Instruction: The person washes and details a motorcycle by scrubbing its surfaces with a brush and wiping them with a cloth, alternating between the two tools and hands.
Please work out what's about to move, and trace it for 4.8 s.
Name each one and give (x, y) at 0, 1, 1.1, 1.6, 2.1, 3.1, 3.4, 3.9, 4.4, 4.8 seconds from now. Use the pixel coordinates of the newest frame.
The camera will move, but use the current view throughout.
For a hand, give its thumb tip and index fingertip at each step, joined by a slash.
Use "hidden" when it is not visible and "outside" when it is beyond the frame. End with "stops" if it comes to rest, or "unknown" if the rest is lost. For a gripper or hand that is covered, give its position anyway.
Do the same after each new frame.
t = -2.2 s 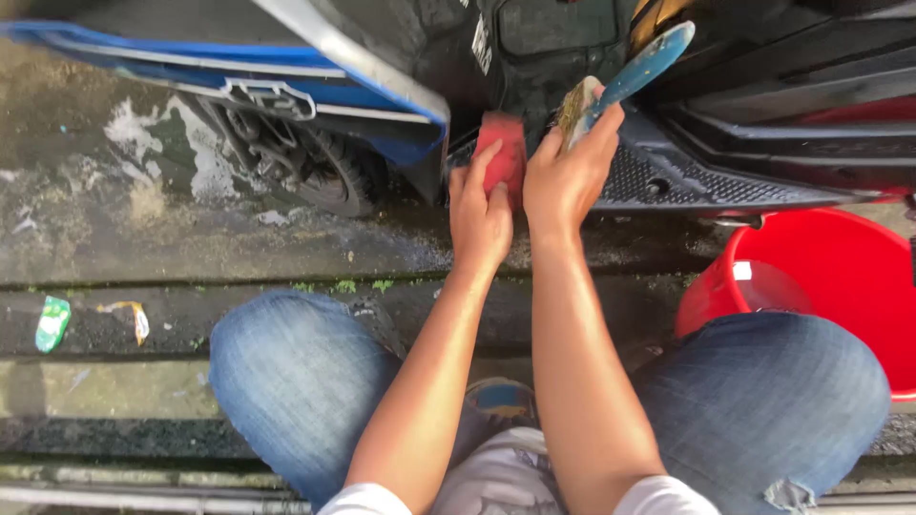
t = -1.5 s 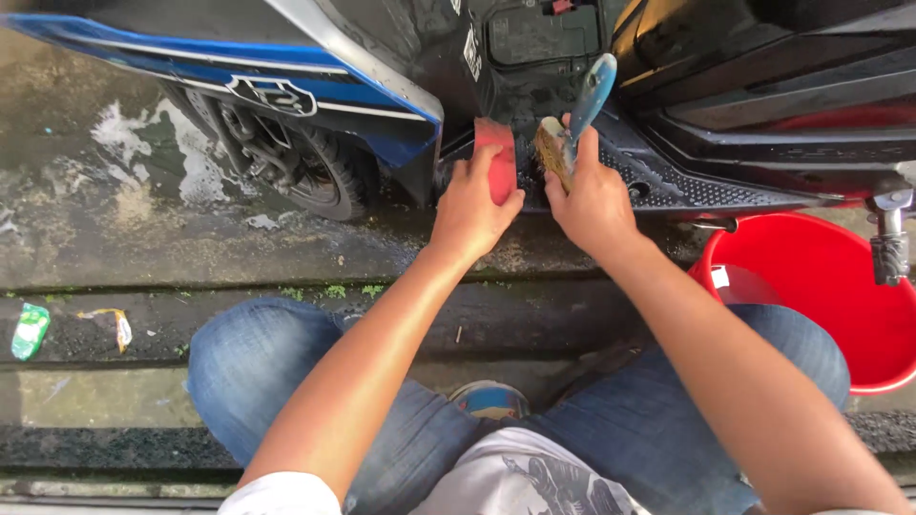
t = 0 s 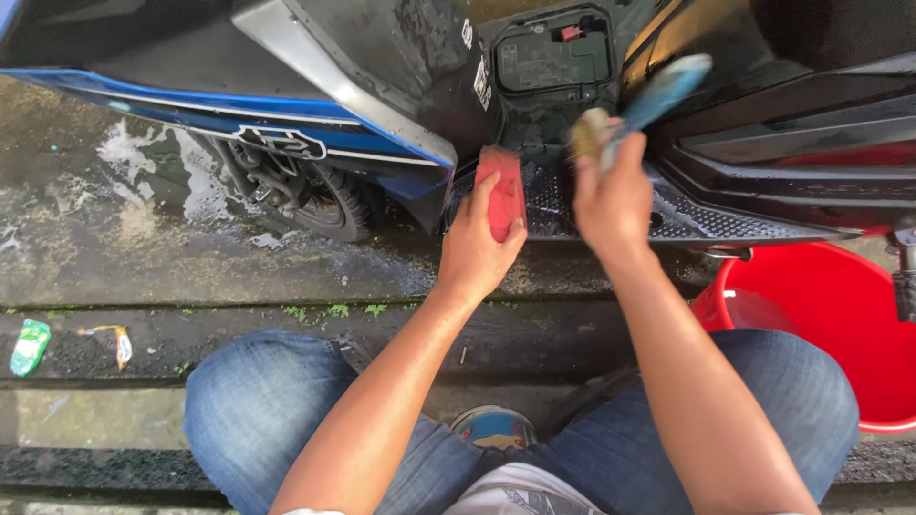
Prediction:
red cleaning cloth: (501, 192) (494, 196) (496, 194) (477, 231) (423, 263) (255, 228) (257, 212) (264, 216) (278, 217) (305, 220)
blue-handled brush: (633, 114) (588, 148) (596, 146) (528, 221) (471, 269) (298, 221) (289, 224) (300, 221) (305, 220) (320, 225)
left hand: (518, 223)/(497, 175) (511, 232)/(492, 182) (507, 232)/(492, 181) (486, 267)/(473, 219) (436, 303)/(420, 255) (282, 245)/(246, 222) (274, 228)/(255, 208) (270, 236)/(257, 213) (283, 221)/(266, 205) (307, 210)/(280, 198)
right hand: (581, 156)/(611, 129) (534, 185)/(583, 163) (548, 185)/(585, 167) (502, 248)/(538, 206) (442, 279)/(476, 256) (285, 232)/(247, 183) (293, 228)/(257, 192) (300, 232)/(271, 191) (289, 221)/(261, 175) (309, 232)/(286, 193)

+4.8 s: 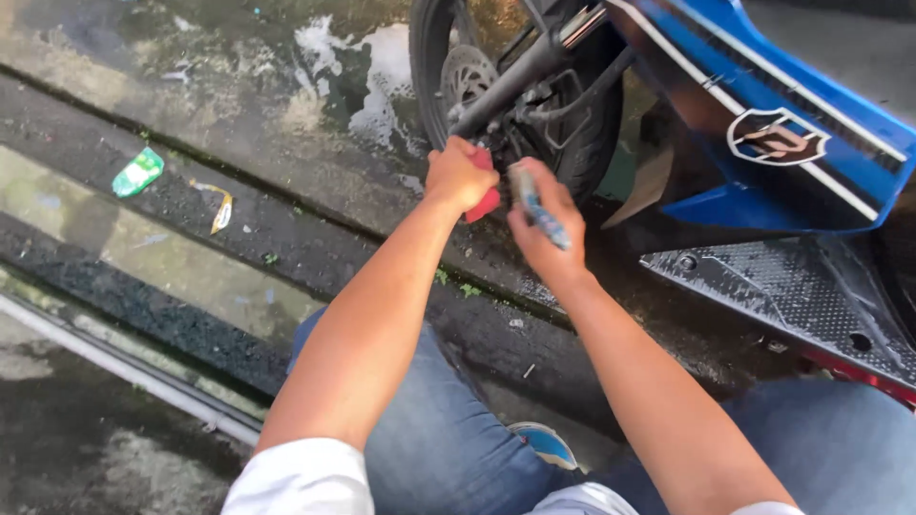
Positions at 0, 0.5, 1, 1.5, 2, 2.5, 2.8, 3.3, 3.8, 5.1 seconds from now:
red cleaning cloth: (482, 186) (477, 184) (475, 167) (473, 158) (471, 155) (470, 145) (472, 137) (469, 136) (471, 142) (456, 130)
blue-handled brush: (534, 206) (544, 205) (510, 215) (507, 196) (510, 193) (512, 200) (503, 192) (525, 178) (498, 156) (499, 144)
left hand: (493, 178)/(469, 153) (479, 179)/(467, 151) (476, 178)/(476, 148) (474, 171)/(474, 143) (476, 164)/(468, 140) (475, 150)/(465, 138) (475, 144)/(465, 131) (472, 143)/(466, 133) (464, 139)/(465, 131) (457, 135)/(460, 126)
right hand: (515, 206)/(524, 161) (525, 197)/(543, 148) (491, 200)/(499, 159) (491, 182)/(495, 138) (495, 192)/(501, 142) (501, 191)/(504, 140) (498, 164)/(503, 115) (507, 147)/(533, 99) (491, 136)/(508, 82) (485, 150)/(502, 98)

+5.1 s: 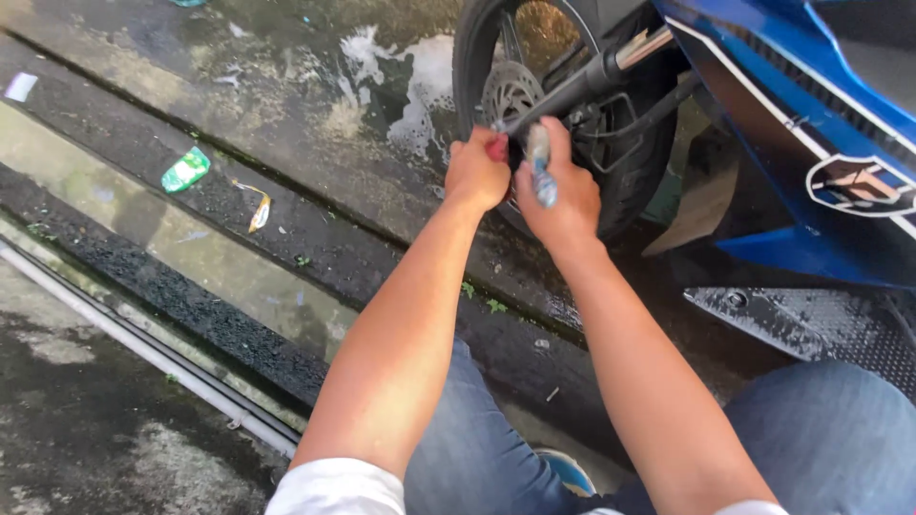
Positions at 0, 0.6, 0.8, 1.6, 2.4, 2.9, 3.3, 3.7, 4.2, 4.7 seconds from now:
red cleaning cloth: (497, 149) (516, 199) (530, 208) (556, 244) (523, 194) (541, 194) (526, 214) (525, 224) (531, 244) (508, 228)
blue-handled brush: (541, 167) (580, 217) (585, 226) (614, 227) (622, 224) (592, 215) (573, 191) (586, 191) (597, 230) (586, 221)
motorcycle front wheel: (558, 106) (558, 106) (558, 106) (546, 118) (550, 110) (550, 110) (543, 109) (528, 121) (522, 144) (514, 136)
left hand: (498, 153)/(500, 145) (521, 179)/(510, 161) (535, 188)/(518, 172) (559, 225)/(551, 208) (524, 183)/(516, 157) (550, 163)/(556, 110) (541, 163)/(552, 118) (546, 178)/(550, 146) (558, 204)/(560, 173) (527, 208)/(508, 159)
right hand: (527, 172)/(548, 122) (558, 205)/(571, 156) (563, 212)/(574, 164) (584, 218)/(588, 175) (593, 219)/(594, 176) (569, 210)/(579, 170) (553, 173)/(568, 139) (559, 178)/(575, 144) (572, 211)/(591, 177) (558, 200)/(579, 166)

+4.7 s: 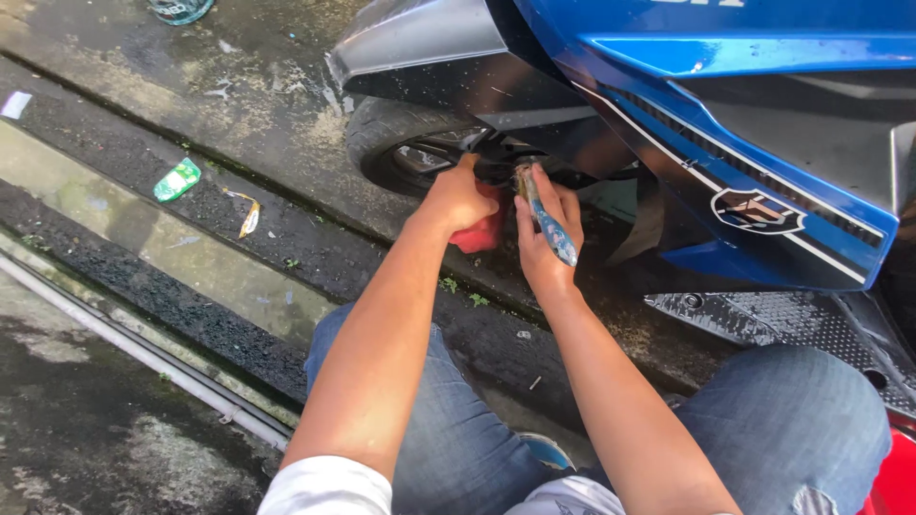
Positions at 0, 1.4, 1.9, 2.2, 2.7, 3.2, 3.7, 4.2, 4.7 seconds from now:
red cleaning cloth: (479, 226) (474, 197) (482, 205) (496, 177) (512, 148) (498, 152) stops
blue-handled brush: (542, 216) (497, 164) (505, 184) (541, 219) (537, 241) (545, 233) (525, 237) (514, 237) (505, 216)
left hand: (495, 207)/(477, 161) (469, 162)/(451, 104) (495, 162)/(462, 147) (503, 145)/(473, 124) (529, 147)/(499, 109) (527, 160)/(509, 141) (508, 159)/(499, 146) (502, 165)/(495, 144) (495, 166)/(493, 152)
right hand: (517, 198)/(533, 166) (482, 156)/(489, 119) (490, 171)/(507, 139) (537, 168)/(564, 138) (537, 207)/(553, 178) (546, 192)/(562, 169) (535, 208)/(542, 179) (525, 214)/(525, 178) (525, 215)/(521, 176)

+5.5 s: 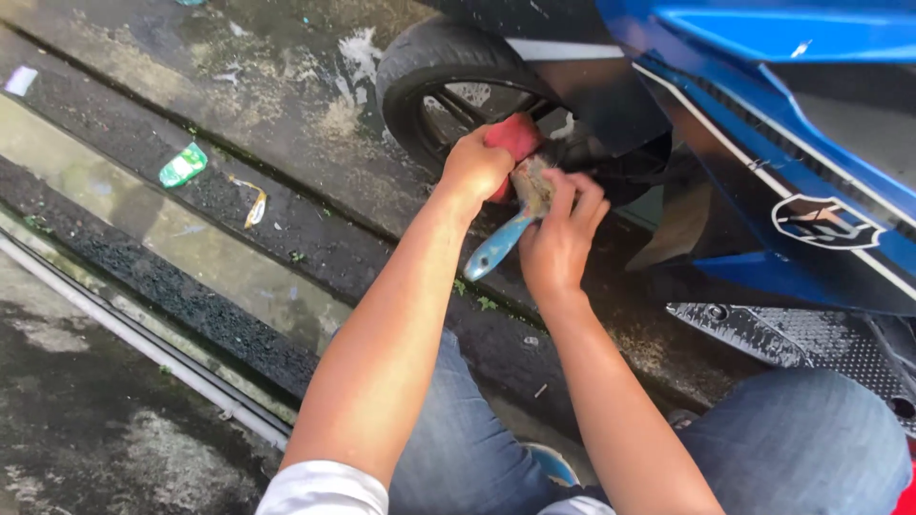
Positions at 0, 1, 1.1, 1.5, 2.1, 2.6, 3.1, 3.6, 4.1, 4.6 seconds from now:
red cleaning cloth: (510, 145) (501, 157) (503, 155) (489, 150) (482, 146) (478, 141) (479, 146) (485, 177) (491, 181) (492, 182)
blue-handled brush: (517, 219) (527, 234) (528, 222) (524, 213) (484, 209) (477, 216) (515, 229) (526, 244) (513, 237) (523, 236)
left hand: (509, 161)/(511, 140) (476, 184)/(468, 168) (478, 180)/(469, 164) (476, 175)/(455, 160) (471, 175)/(444, 163) (460, 170)/(443, 160) (462, 175)/(445, 165) (470, 197)/(459, 184) (490, 213)/(468, 185) (484, 206)/(469, 182)
right hand: (536, 220)/(545, 172) (513, 210)/(540, 188) (508, 206)/(532, 185) (494, 210)/(517, 193) (496, 224)/(499, 186) (488, 220)/(487, 187) (522, 238)/(527, 194) (541, 232)/(541, 197) (537, 237)/(531, 192) (538, 244)/(527, 201)

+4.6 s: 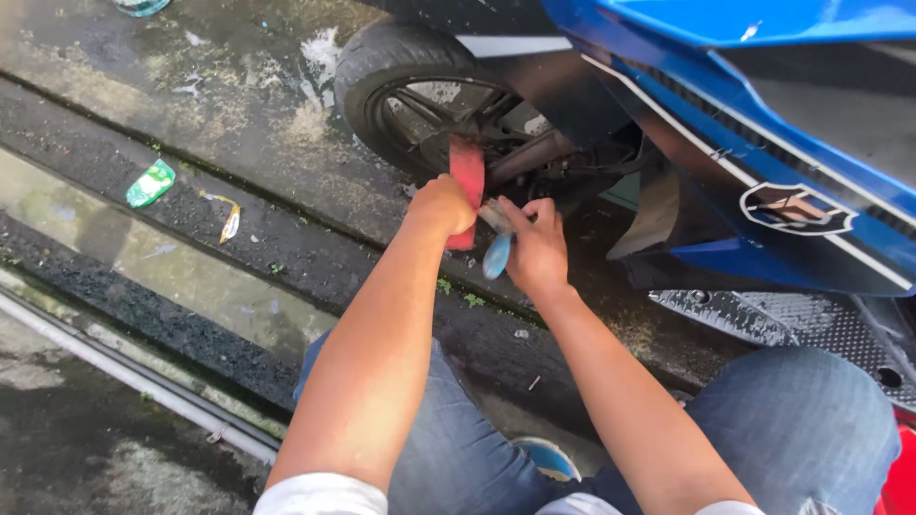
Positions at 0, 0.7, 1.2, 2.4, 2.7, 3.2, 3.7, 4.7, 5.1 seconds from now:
blue-handled brush: (499, 237) (488, 241) (504, 250) (516, 236) (506, 240) (509, 252) (509, 245) (518, 236) (516, 248)
right hand: (516, 244)/(501, 203) (498, 233)/(496, 196) (500, 241)/(517, 211) (494, 226)/(514, 229) (489, 232)/(510, 231) (493, 236)/(512, 239) (494, 230)/(509, 232) (497, 234)/(513, 235) (501, 234)/(517, 236)

